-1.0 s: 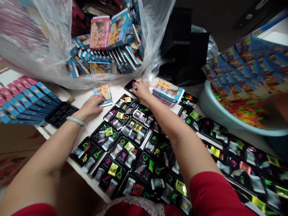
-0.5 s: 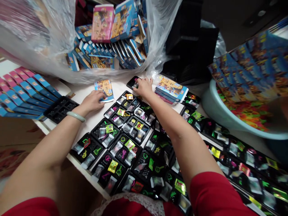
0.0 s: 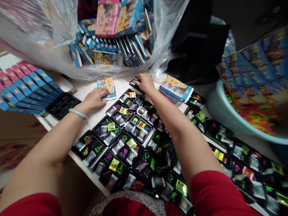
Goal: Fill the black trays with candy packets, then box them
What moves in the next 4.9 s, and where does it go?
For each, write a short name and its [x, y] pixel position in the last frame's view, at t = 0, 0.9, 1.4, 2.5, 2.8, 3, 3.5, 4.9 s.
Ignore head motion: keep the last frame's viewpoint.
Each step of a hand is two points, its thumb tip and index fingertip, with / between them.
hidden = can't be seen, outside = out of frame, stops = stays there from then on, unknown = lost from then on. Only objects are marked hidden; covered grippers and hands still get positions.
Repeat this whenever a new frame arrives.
blue printed toy box: [107, 88] [106, 82] [152, 66] [178, 82] stops
black tray with candy and toys: [137, 83] [137, 81] [182, 91] [187, 91] [186, 92] [186, 92] [183, 91] [188, 87]
left hand: [106, 101]/[109, 97] [102, 86]/[103, 88] [147, 67]/[147, 68] [184, 84]/[180, 83] [183, 85]/[180, 84] [181, 83]/[180, 82] [185, 83]/[184, 82] [189, 84]/[189, 83]
right hand: [135, 81]/[136, 79] [137, 87]/[136, 77] [176, 103]/[177, 84] [185, 101]/[180, 88] [184, 102]/[180, 89] [184, 101]/[180, 87] [180, 97]/[177, 85] [187, 93]/[179, 86]

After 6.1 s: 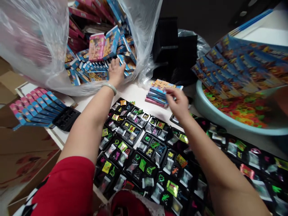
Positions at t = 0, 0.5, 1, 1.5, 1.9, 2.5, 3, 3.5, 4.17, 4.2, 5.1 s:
blue printed toy box: [123, 62] [111, 63] [100, 100] [104, 101] [105, 101] [104, 98] [116, 99] [160, 78] [163, 84] stops
black tray with candy and toys: [122, 107] [120, 106] [119, 105] [115, 107] [115, 104] [117, 104] [122, 99] hidden hidden hidden hidden
left hand: [126, 71]/[127, 68] [100, 67]/[103, 69] [103, 107]/[104, 109] [105, 101]/[103, 102] [108, 103]/[106, 103] [115, 102]/[113, 102] [121, 99]/[118, 99] [172, 84]/[170, 87] [129, 79]/[129, 64] [128, 81]/[128, 67] [96, 79]/[90, 67]
right hand: [165, 97]/[161, 92] [120, 113]/[117, 106] [120, 113]/[117, 102] [119, 113]/[112, 106] [118, 111]/[111, 105] [120, 105]/[118, 102] [124, 101]/[122, 98] [167, 87]/[163, 88] [142, 108]/[138, 108] [141, 107]/[138, 106] [128, 100]/[126, 99]

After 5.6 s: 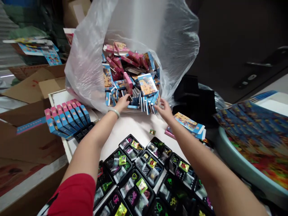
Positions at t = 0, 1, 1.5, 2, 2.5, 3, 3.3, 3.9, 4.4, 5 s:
blue printed toy box: hidden [153, 110] [148, 123] [149, 128] [148, 133] [148, 131] [150, 134] [151, 132] [147, 131] [154, 134]
black tray with candy and toys: [159, 150] [159, 150] [159, 150] [158, 147] [156, 146] [154, 144] [155, 142] [156, 141] [158, 142] [160, 141]
left hand: [129, 101]/[130, 95] [115, 133]/[116, 127] [146, 133]/[142, 117] [141, 130]/[146, 126] [151, 143]/[150, 139] [152, 138]/[150, 138] [153, 135]/[150, 135] [155, 137]/[152, 136] [154, 139]/[154, 139] [161, 141]/[159, 141]
right hand: [153, 106]/[157, 99] [153, 118]/[155, 115] [142, 134]/[146, 125] [161, 153]/[156, 143] [155, 153]/[152, 143] [155, 155]/[150, 142] [157, 153]/[152, 141] [156, 149]/[151, 138] [162, 151]/[159, 145] [164, 146]/[160, 141]

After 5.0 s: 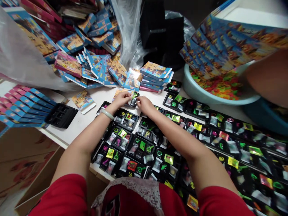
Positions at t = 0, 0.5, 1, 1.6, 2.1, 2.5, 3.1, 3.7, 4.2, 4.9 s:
blue printed toy box: [122, 95] [156, 61] [161, 68] [161, 68] [161, 68] [161, 68] [161, 68] [161, 68] [161, 68] hidden
blue printed toy box: [133, 79] [133, 79] [135, 80] [133, 94] [133, 95] [134, 97] [132, 96] [137, 99] [144, 91] [162, 64]
black tray with candy and toys: [153, 113] [153, 113] [153, 113] [148, 109] [146, 106] [145, 105] [144, 103] [150, 105] hidden hidden
blue printed toy box: [118, 71] [118, 71] [118, 71] [118, 71] [118, 71] [118, 71] [118, 71] [118, 71] [118, 71] [133, 84]
left hand: [132, 99]/[130, 100] [162, 75]/[161, 76] [136, 89]/[137, 81] [134, 103]/[133, 104] [138, 97]/[137, 99] [138, 100]/[136, 101] [140, 100]/[138, 101] [146, 103]/[145, 104] [153, 95]/[152, 98] [139, 81]/[135, 77]
right hand: [137, 102]/[133, 100] [157, 75]/[152, 73] [168, 89]/[164, 85] [146, 118]/[142, 110] [145, 114]/[140, 105] [145, 114]/[137, 107] [141, 112]/[137, 106] [148, 109]/[146, 109] [152, 100]/[147, 94] [170, 91]/[168, 87]

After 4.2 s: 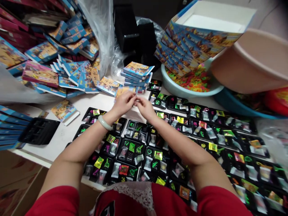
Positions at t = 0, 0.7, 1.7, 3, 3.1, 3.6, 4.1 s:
blue printed toy box: [126, 92] [140, 65] stops
blue printed toy box: [108, 86] [116, 87] [110, 92] [111, 98] stops
black tray with candy and toys: [117, 125] [117, 125] [110, 123] [119, 104] [119, 104] [119, 103] [123, 104]
left hand: [135, 95]/[135, 98] [122, 83]/[117, 80] [114, 97]/[114, 97] [115, 102]/[112, 101] [116, 102]/[113, 101] [116, 102]/[113, 101] [121, 103]/[119, 102]
right hand: [136, 100]/[131, 95] [151, 90]/[149, 86] [120, 116]/[117, 115] [122, 112]/[116, 104] [122, 111]/[116, 104] [121, 111]/[117, 105] [129, 108]/[128, 107]

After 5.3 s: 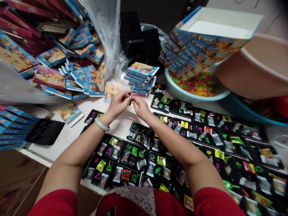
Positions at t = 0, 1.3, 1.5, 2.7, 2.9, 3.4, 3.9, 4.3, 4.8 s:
blue printed toy box: [117, 91] [145, 65] stops
blue printed toy box: [97, 83] [95, 81] [102, 98] [103, 108] [104, 109] [103, 107] [105, 108] [113, 108] [114, 109]
black tray with candy and toys: [94, 118] [100, 119] [112, 115] [119, 111] [118, 111] [118, 111] [121, 112] [125, 112] [126, 109]
left hand: [133, 96]/[130, 98] [99, 92]/[100, 93] [102, 99]/[103, 101] [109, 109]/[106, 110] [111, 109]/[107, 110] [112, 109]/[110, 109] [115, 108]/[113, 110] [122, 108]/[120, 110] [124, 108]/[123, 110]
right hand: [132, 100]/[127, 95] [108, 114]/[105, 111] [120, 110]/[116, 107] [121, 119]/[114, 114] [121, 119]/[115, 114] [118, 119]/[113, 114] [120, 118]/[117, 113] [126, 114]/[125, 114] [125, 109]/[127, 106]

